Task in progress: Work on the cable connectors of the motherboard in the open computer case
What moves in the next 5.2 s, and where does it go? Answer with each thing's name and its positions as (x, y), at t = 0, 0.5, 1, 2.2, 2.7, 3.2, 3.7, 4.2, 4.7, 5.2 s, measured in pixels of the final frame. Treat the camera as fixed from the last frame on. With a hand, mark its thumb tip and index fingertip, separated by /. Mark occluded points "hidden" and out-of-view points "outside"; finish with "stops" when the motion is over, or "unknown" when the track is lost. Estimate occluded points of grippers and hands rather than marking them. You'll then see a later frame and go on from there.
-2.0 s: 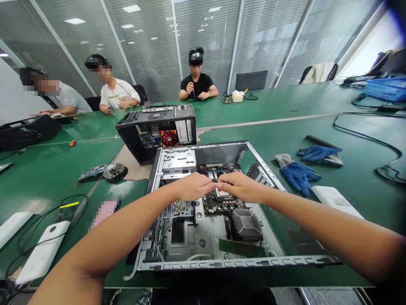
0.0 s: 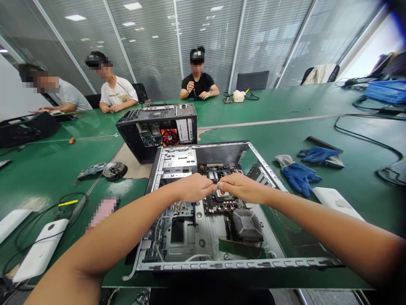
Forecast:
left hand: (218, 189)/(205, 196) (219, 189)/(205, 196) (218, 190)/(205, 197) (215, 184)/(207, 194) (215, 183)/(204, 190) stops
right hand: (218, 184)/(223, 196) (217, 184)/(223, 196) (217, 185)/(224, 197) (217, 181)/(222, 192) (216, 180)/(221, 189) (218, 183)/(219, 186) (218, 181)/(225, 191) (220, 186)/(219, 185) (220, 179)/(224, 188) (219, 180)/(225, 186)

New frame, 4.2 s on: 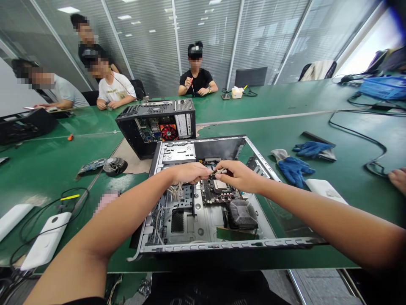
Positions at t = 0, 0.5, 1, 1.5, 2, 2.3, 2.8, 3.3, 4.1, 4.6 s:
left hand: (214, 173)/(200, 176) (215, 173)/(202, 179) (215, 174)/(201, 179) (214, 173)/(201, 178) (215, 173)/(203, 180) (216, 175)/(203, 180) (216, 177)/(202, 182) stops
right hand: (217, 176)/(216, 175) (217, 169)/(221, 178) (216, 171)/(222, 176) (216, 172)/(220, 175) (217, 173)/(223, 178) (217, 173)/(225, 178) (216, 175)/(225, 181) (216, 177)/(222, 181) stops

